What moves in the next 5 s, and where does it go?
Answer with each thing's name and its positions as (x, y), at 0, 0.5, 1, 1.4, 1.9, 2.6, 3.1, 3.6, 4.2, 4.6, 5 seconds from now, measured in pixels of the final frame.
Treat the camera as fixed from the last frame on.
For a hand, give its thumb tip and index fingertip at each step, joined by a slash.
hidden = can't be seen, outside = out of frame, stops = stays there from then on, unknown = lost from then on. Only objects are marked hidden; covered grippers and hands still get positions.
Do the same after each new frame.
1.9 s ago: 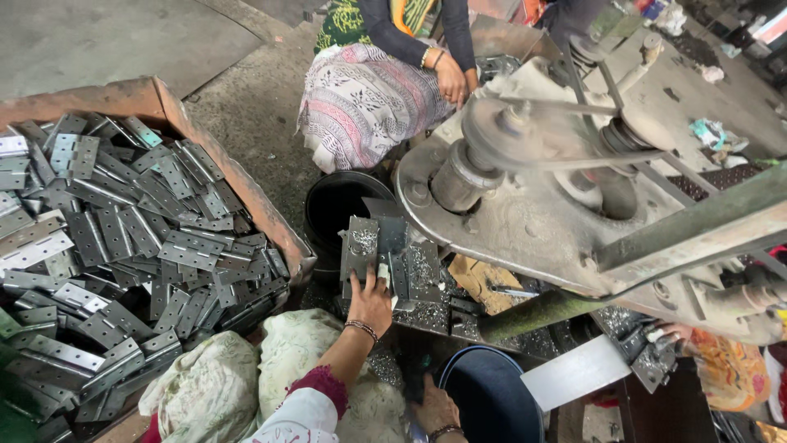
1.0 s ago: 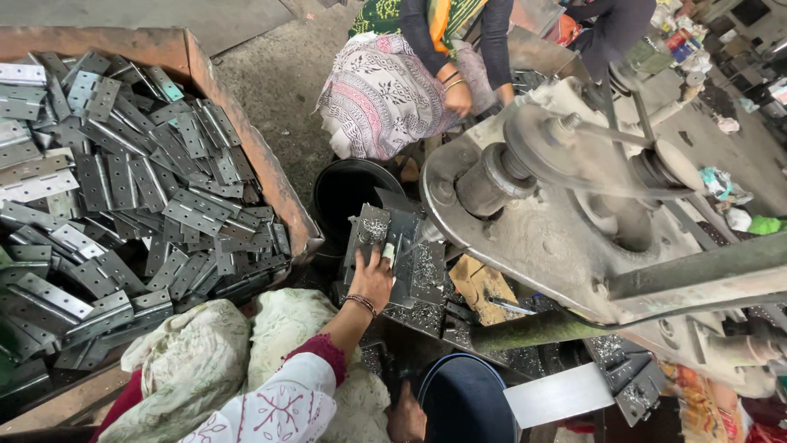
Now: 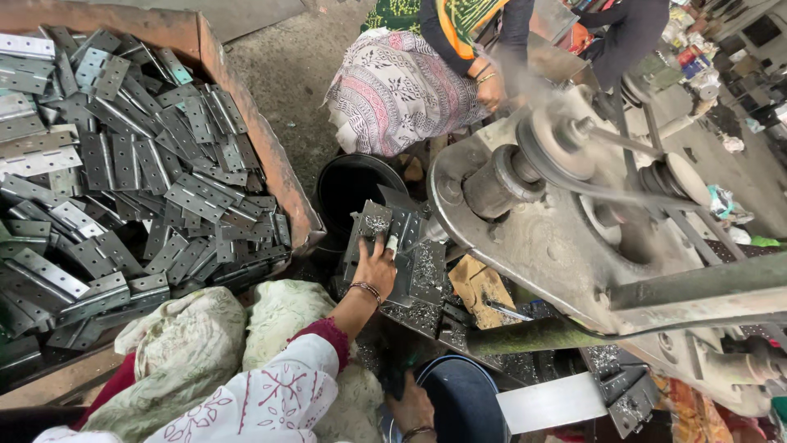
steel butt hinge: (403, 239) (402, 231) (402, 231) (402, 231) (402, 231) (402, 231) (402, 231) (403, 230) (402, 222) (405, 211) (405, 207)
steel butt hinge: (200, 199) (200, 199) (200, 199) (200, 199) (202, 190) (205, 193) (391, 279) (397, 275) (396, 264) (400, 251) (399, 240)
dark green drill press lever handle: (403, 367) (409, 366) (419, 372) (420, 373) (417, 372) (413, 371) (404, 359) (404, 362) (392, 375) (393, 377) (405, 364)
left hand: (397, 269)/(391, 256) (365, 226)/(357, 204) (215, 199)/(189, 170) (205, 207)/(191, 176) (223, 212)/(191, 198) (245, 204)/(226, 192) (385, 285)/(399, 274) (387, 301)/(387, 281) (386, 292)/(383, 281) (391, 277)/(387, 267) (390, 263)/(387, 255)
right hand: (377, 398)/(402, 366) (394, 389)/(418, 359) (399, 390)/(421, 354) (399, 392)/(423, 355) (398, 390)/(419, 355) (399, 392)/(424, 362) (388, 386)/(413, 359) (388, 388)/(411, 362) (377, 399)/(404, 361) (377, 396)/(405, 362) (380, 394)/(403, 367)

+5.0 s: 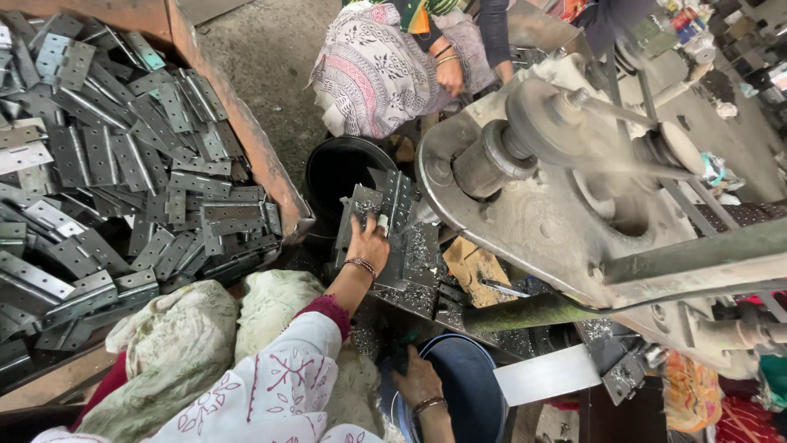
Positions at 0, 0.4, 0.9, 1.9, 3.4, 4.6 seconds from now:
steel butt hinge: (392, 223) (394, 213) (398, 212) (399, 293) (392, 238) (393, 221)
dark green drill press lever handle: (405, 345) (396, 354) (392, 355) hidden (393, 354) (400, 350)
left hand: (385, 246)/(381, 238) (385, 244)/(382, 234) (389, 230)/(387, 220) (393, 309)/(392, 296) (387, 272)/(382, 254) (387, 262)/(381, 248)
right hand: (381, 374)/(403, 347) (380, 381)/(399, 350) (378, 379)/(402, 347) (402, 336)/(422, 309) (382, 381)/(402, 346) (383, 381)/(404, 351)

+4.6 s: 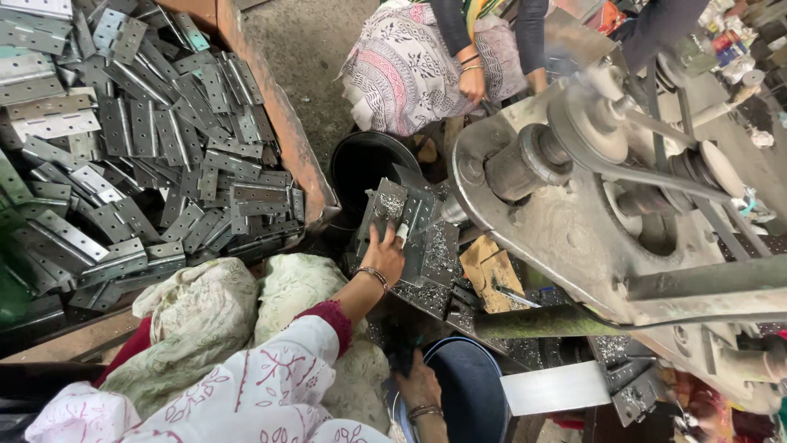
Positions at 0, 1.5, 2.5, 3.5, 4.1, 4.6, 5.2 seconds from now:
steel butt hinge: (416, 219) (417, 213) (417, 213) (417, 205) (416, 203) (417, 201) (420, 194)
steel butt hinge: hidden (239, 175) (393, 252) (407, 249) (408, 245) (408, 242) (411, 230)
dark green drill press lever handle: (408, 348) (428, 354) (403, 336) (416, 333) (417, 337) (403, 348) (406, 348)
left hand: (406, 259)/(401, 245) (252, 177)/(221, 153) (388, 273)/(383, 234) (399, 271)/(397, 263) (400, 273)/(397, 263) (399, 272)/(397, 260) (402, 254)/(400, 241)
right hand: (389, 377)/(412, 349) (414, 376)/(433, 346) (385, 361)/(407, 343) (396, 360)/(417, 344) (391, 369)/(414, 340) (388, 373)/(410, 345) (393, 375)/(412, 348)

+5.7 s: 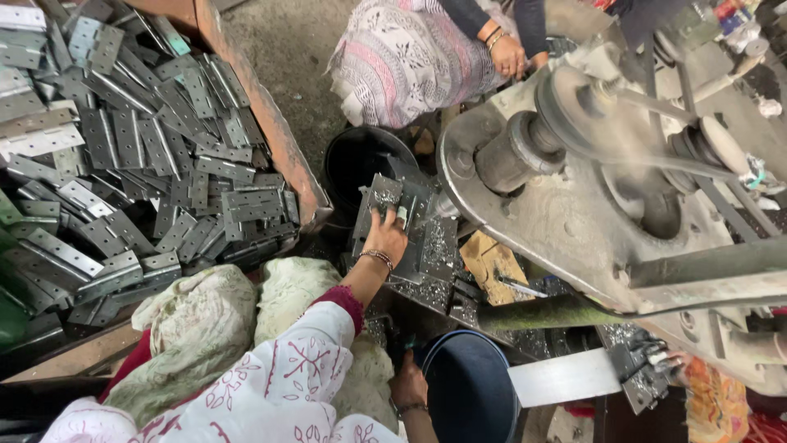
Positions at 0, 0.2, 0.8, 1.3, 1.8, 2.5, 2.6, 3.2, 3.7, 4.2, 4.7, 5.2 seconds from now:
steel butt hinge: (412, 215) (412, 207) (415, 206) (416, 203) (404, 258) (431, 272) (442, 271) (404, 248) (407, 243) (411, 236) (413, 230) (412, 223)
dark green drill press lever handle: (405, 347) (417, 336) (417, 337) (406, 345) (415, 331) hidden hidden hidden (412, 330) (407, 346) (418, 335) (422, 331)
left hand: (403, 235)/(401, 226) (408, 226)/(405, 219) (410, 222)/(406, 215) (407, 222)/(405, 211) (390, 283)/(389, 272) (414, 264)/(417, 255) (418, 258)/(427, 247) (392, 248)/(391, 230) (400, 269)/(395, 255) (400, 264)/(397, 251) (407, 255)/(402, 242) (403, 253)/(400, 241)
right hand: (404, 369)/(417, 341) (393, 370)/(412, 347) (396, 372)/(413, 352) (396, 371)/(415, 340) (400, 359)/(420, 338) (437, 288)/(449, 274) (447, 276)/(457, 266) (393, 276)/(400, 262) (405, 361)/(427, 323) (401, 364)/(418, 332) stops

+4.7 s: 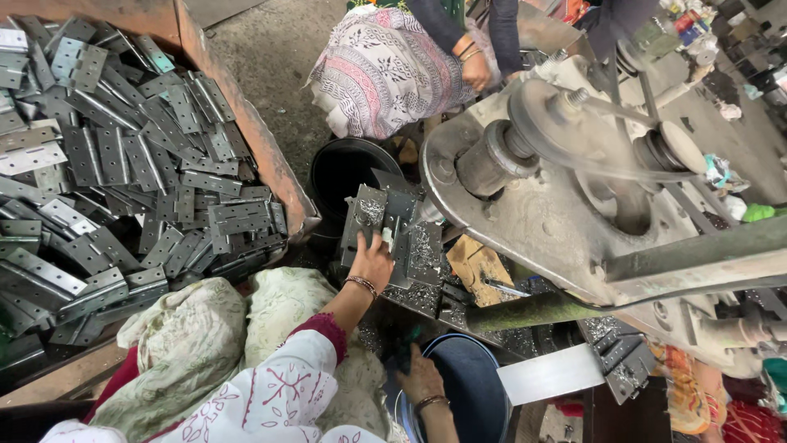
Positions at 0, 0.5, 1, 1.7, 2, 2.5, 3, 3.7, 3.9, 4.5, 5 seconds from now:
steel butt hinge: (398, 237) (398, 230) (398, 222) (399, 218) (399, 213) (397, 211) (397, 211) (397, 211) (397, 211) (399, 210) (401, 201)
steel butt hinge: (240, 218) (240, 218) (240, 218) (240, 218) (240, 218) (240, 218) (239, 214) (327, 211) (401, 264) (392, 249) (394, 239)
dark green drill press lever handle: (408, 341) (412, 337) (403, 349) (410, 344) (399, 353) (413, 340) (424, 339) (411, 335) (409, 336) (406, 336) (396, 354)
left hand: (394, 262)/(389, 249) (390, 260)/(387, 249) (389, 258)/(386, 242) (391, 258)/(388, 243) (394, 247)/(389, 234) (369, 218)/(366, 198) (238, 209)/(215, 196) (322, 223)/(342, 188) (397, 278)/(416, 264) (397, 275)/(395, 257) (397, 273)/(397, 258)
right hand: (388, 374)/(410, 341) (387, 372)/(409, 343) (388, 378)/(409, 348) (392, 374)/(410, 347) (390, 381)/(407, 347) (398, 362)/(419, 334) (410, 362)/(428, 337) (400, 360)/(421, 335) (398, 359)/(415, 337) (396, 362)/(414, 342) (387, 379)/(405, 344)

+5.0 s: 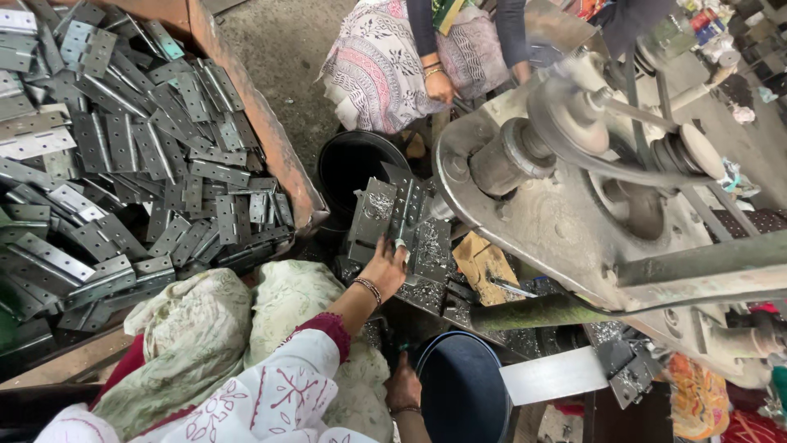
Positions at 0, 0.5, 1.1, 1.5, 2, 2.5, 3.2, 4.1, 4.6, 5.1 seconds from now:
steel butt hinge: (402, 235) (406, 227) (406, 216) (408, 210) (411, 207) (403, 244) (414, 294) (405, 256) (405, 241) (406, 227)
dark green drill press lever handle: (400, 349) (414, 339) (415, 339) (404, 349) (398, 352) (410, 338) hidden hidden (406, 348) (414, 341)
left hand: (404, 270)/(404, 255) (403, 257)/(400, 245) (396, 246)/(394, 236) (396, 244)/(395, 232) (400, 231)/(399, 223) (393, 274)/(390, 263) (406, 291)/(406, 277) (396, 278)/(391, 263) (402, 269)/(395, 260) (401, 261)/(395, 251)
right hand: (390, 374)/(408, 340) (395, 370)/(415, 342) (389, 374)/(410, 346) (393, 372)/(408, 345) (389, 368)/(413, 344) (395, 367)/(417, 338) (417, 320)/(434, 300) (402, 308)/(411, 284) (392, 377)/(412, 347) (391, 372)/(411, 342)

